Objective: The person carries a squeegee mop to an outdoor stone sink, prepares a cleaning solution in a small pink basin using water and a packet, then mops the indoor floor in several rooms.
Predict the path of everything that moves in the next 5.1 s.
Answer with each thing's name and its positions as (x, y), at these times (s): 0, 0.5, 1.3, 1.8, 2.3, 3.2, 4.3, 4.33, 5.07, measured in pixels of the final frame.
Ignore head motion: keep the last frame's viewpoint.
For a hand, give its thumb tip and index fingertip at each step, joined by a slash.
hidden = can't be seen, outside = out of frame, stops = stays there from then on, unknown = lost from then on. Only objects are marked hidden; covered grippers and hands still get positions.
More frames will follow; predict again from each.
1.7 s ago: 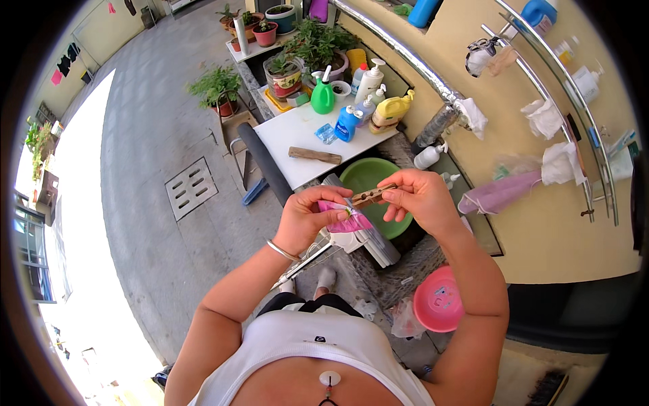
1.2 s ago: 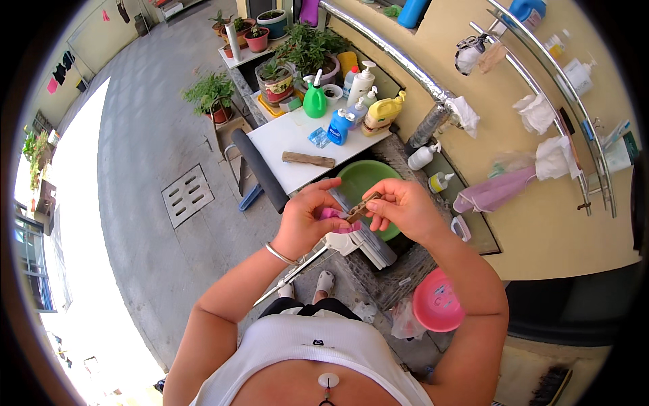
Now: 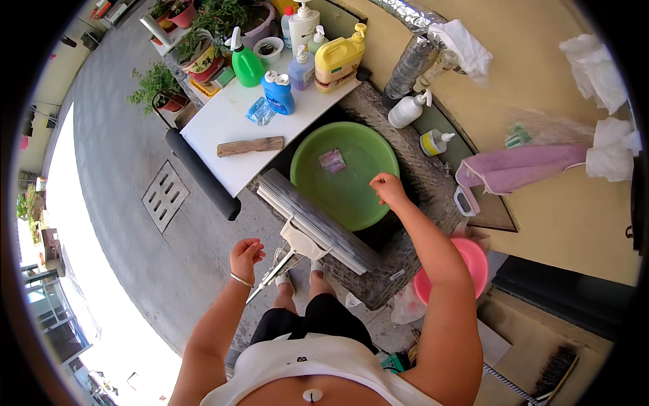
pink packet: (332, 160) (328, 154) (345, 187) (332, 232) (312, 264) (329, 248) (335, 246) (337, 248) hidden
wooden clothespin: hidden hidden hidden (369, 222) (343, 249) (362, 231) (356, 214) (356, 214) hidden
left hand: (256, 244)/(258, 241) (256, 287)/(258, 287) (335, 187)/(336, 178) (327, 214)/(328, 206) (306, 239)/(307, 228) (316, 233)/(314, 209) (322, 218)/(328, 207) (323, 218)/(330, 206) (293, 215)/(287, 170)
right hand: (373, 184)/(372, 183) (347, 175)/(346, 170) (378, 205)/(363, 188) (348, 223)/(351, 218) (322, 244)/(317, 236) (369, 208)/(352, 204) (366, 207)/(350, 186) (365, 208)/(349, 185) unknown

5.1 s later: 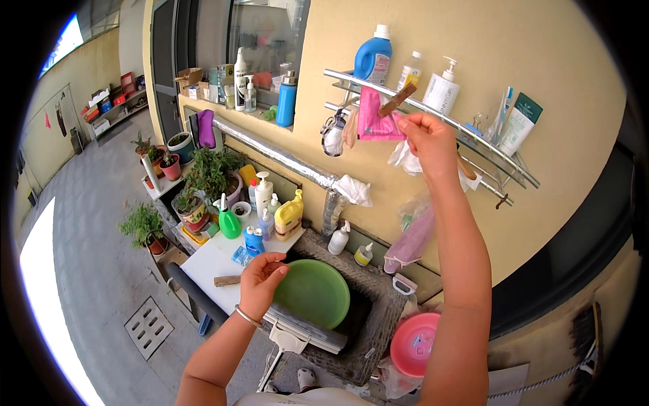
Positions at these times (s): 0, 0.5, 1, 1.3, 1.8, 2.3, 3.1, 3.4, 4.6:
pink packet: (377, 118) (382, 76) hidden hidden hidden hidden hidden hidden hidden
wooden clothespin: (398, 99) (398, 73) hidden hidden hidden hidden hidden hidden hidden
squeegee sponge mop: (289, 338) (289, 338) (289, 338) (295, 344) (292, 338) (288, 330) (288, 323) (274, 311) (260, 275)
left hand: (285, 271)/(281, 256) (239, 340)/(238, 337) (249, 388)/(247, 389) (268, 399)/(253, 388) (274, 393)/(264, 394) (254, 398)/(242, 398) (265, 391)/(254, 392) (252, 387)/(242, 391) (257, 369)/(252, 371)
right hand: (399, 125)/(398, 127) (406, 82)/(413, 84) unknown

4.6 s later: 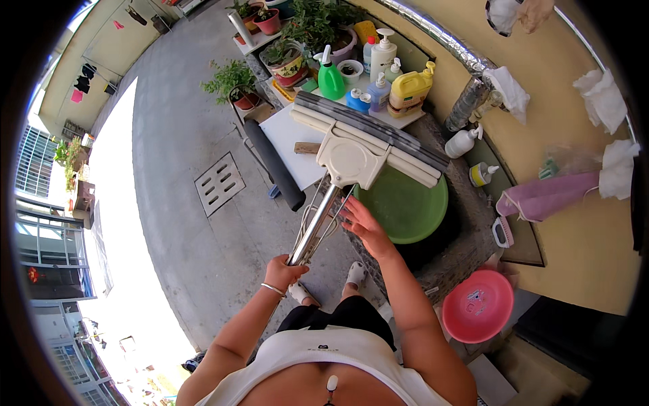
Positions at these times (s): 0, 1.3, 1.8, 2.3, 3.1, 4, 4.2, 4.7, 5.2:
squeegee sponge mop: (351, 157) (157, 180) (135, 160) (141, 178) (117, 149) (117, 149) (100, 162) (94, 204) (88, 239)
left hand: (305, 269)/(298, 269) (190, 322)/(193, 322) (144, 301)/(144, 302) (144, 312)/(147, 313) (110, 264)/(113, 262) (92, 246)/(93, 247) (93, 242)/(93, 242) (89, 244)/(88, 247) (86, 252)/(86, 253)
right hand: (361, 222)/(353, 200) (152, 220)/(151, 209) (133, 180)/(138, 167) (145, 187)/(153, 187) (106, 187)/(104, 174) (119, 159)/(128, 151) (131, 155)/(142, 155) (117, 169)/(119, 171) (98, 181)/(99, 180)

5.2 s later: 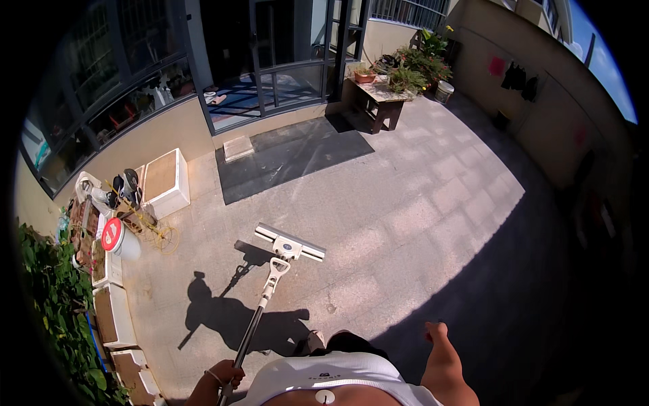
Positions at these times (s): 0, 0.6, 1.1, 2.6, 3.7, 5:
squeegee sponge mop: (287, 247) (250, 154) (227, 109) (228, 58) (248, 54) (253, 57)
dark-framed sliding glass door: (291, 56) (291, 56) (291, 56) (291, 56) (265, 58) (238, 57)
left hand: (242, 375)/(239, 376) (222, 246)/(219, 246) (203, 163)/(200, 165) (214, 77)/(213, 78) (226, 59)/(226, 60) (228, 56)/(227, 55)
right hand: (424, 322)/(426, 331) (368, 195)/(371, 201) (324, 148)/(328, 152) (253, 72)/(257, 75) (252, 59)/(251, 61) (211, 74)/(209, 78)

